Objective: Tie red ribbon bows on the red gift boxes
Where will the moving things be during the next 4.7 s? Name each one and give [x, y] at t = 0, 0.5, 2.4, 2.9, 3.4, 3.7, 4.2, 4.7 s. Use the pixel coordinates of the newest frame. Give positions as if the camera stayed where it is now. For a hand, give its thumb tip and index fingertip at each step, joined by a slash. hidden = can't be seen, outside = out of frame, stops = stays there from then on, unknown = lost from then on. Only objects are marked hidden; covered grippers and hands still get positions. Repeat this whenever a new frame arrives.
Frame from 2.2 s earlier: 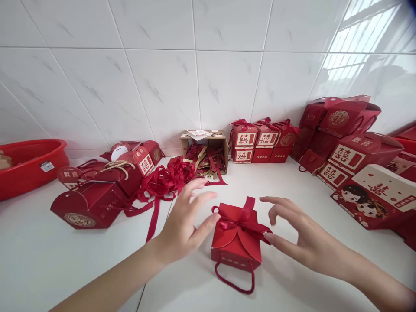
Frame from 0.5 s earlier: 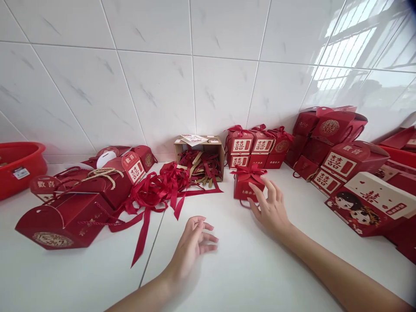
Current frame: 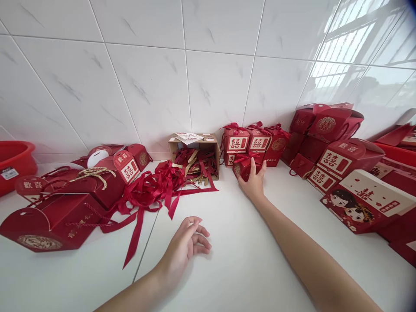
small red gift box with red cord handles and bow: [247, 167] [238, 167] [238, 172] stops
small red gift box with red cord handles: [49, 225] [49, 225] [49, 225] [109, 230] [174, 236] [188, 255] [192, 265] [195, 265]
red satin ribbon: hidden hidden [262, 179] [268, 195] [277, 222] [288, 252] [276, 253] [266, 250]
left hand: [196, 219]/[200, 223] [193, 218]/[191, 212] [168, 208]/[169, 196] unknown
right hand: [240, 175]/[252, 158] [229, 173]/[241, 159] unknown

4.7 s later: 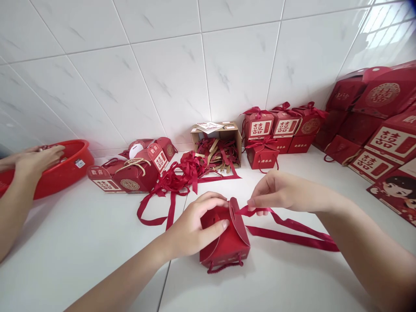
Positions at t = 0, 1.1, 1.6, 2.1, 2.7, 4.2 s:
small red gift box with red cord handles: [224, 236] [226, 233] [223, 230] [240, 229] [245, 234] [248, 236]
red satin ribbon: [296, 229] [268, 230] [278, 222] [292, 212] [235, 217] [245, 211]
left hand: [228, 222]/[235, 209] [207, 202]/[210, 210] [209, 232]/[207, 212] [211, 205]/[208, 186] [221, 220]/[216, 190] [227, 202]/[222, 211]
right hand: [251, 206]/[260, 220] [228, 202]/[215, 199] unknown

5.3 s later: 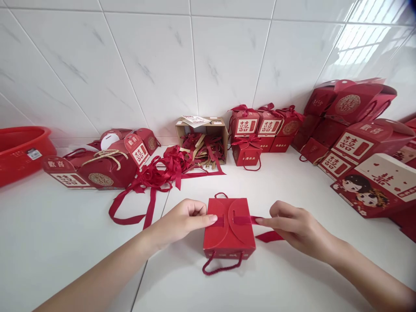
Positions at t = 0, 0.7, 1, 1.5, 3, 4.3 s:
red satin ribbon: [239, 220] [230, 213] [228, 204] [231, 214] [249, 142] [233, 213]
left hand: [219, 216]/[194, 223] [199, 250]/[200, 256] [192, 206]/[194, 199] [136, 138]/[166, 155] [262, 142]/[246, 165] [130, 231]/[126, 246]
right hand: [277, 221]/[255, 222] [271, 248]/[257, 259] [278, 204]/[266, 199] [334, 149]/[313, 149] [243, 148]/[249, 155] [310, 209]/[306, 214]

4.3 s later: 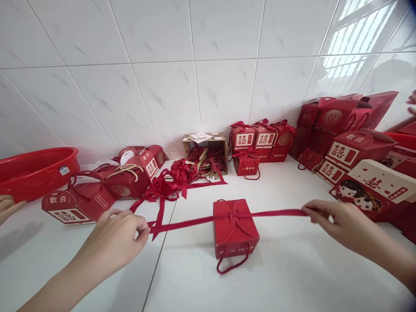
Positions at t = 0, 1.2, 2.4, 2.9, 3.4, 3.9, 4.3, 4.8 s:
small red gift box with red cord handles: [235, 228] [236, 226] [238, 234] [238, 247] [235, 244] [235, 244] [231, 238] [228, 235]
red satin ribbon: [234, 216] [237, 216] [237, 214] [239, 224] [233, 231] [232, 229] [229, 224] [227, 222]
left hand: [147, 230]/[143, 244] [227, 222]/[218, 231] [224, 224]/[237, 217] [226, 226]/[234, 239] [212, 233]/[215, 237] [222, 224]/[213, 237] [222, 220]/[210, 235] [214, 215]/[206, 231]
right hand: [303, 211]/[302, 217] [259, 222]/[271, 217] [236, 221]/[236, 229] [247, 236]/[247, 232] [258, 231]/[261, 232] [259, 224]/[263, 229] [252, 210]/[256, 218] [263, 222]/[270, 234]

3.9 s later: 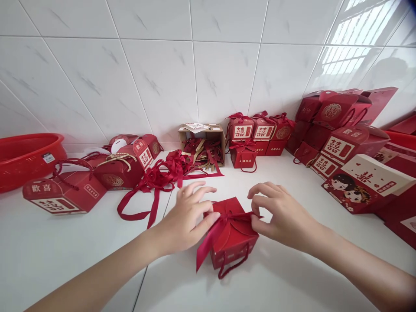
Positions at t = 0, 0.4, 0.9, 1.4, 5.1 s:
small red gift box with red cord handles: [231, 234] [227, 228] [224, 226] [248, 214] [260, 152]
small red gift box with gold rope handles: [119, 172] [119, 172] [119, 172] [119, 172] [192, 195]
red satin ribbon: [228, 219] [225, 214] [222, 213] [252, 201] [261, 145]
left hand: [218, 214]/[209, 228] [218, 211]/[205, 226] [210, 206]/[202, 221] [220, 208]/[214, 183] [180, 215]/[187, 186]
right hand: [255, 215]/[259, 220] [248, 201]/[252, 209] [259, 213]/[265, 225] [260, 238]/[248, 198] unknown

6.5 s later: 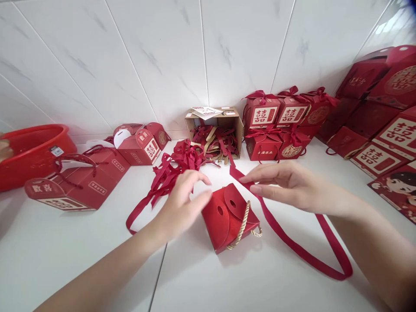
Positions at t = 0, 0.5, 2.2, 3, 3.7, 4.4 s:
small red gift box with gold rope handles: [229, 218] [229, 217] [230, 221] [247, 225] [246, 223] [242, 229]
red satin ribbon: [299, 248] hidden hidden [231, 214] [243, 207] [248, 216]
left hand: [206, 189]/[208, 184] [223, 214]/[234, 198] [216, 209]/[215, 198] [218, 202]/[218, 189] [195, 187]/[196, 186] [221, 213]/[212, 206]

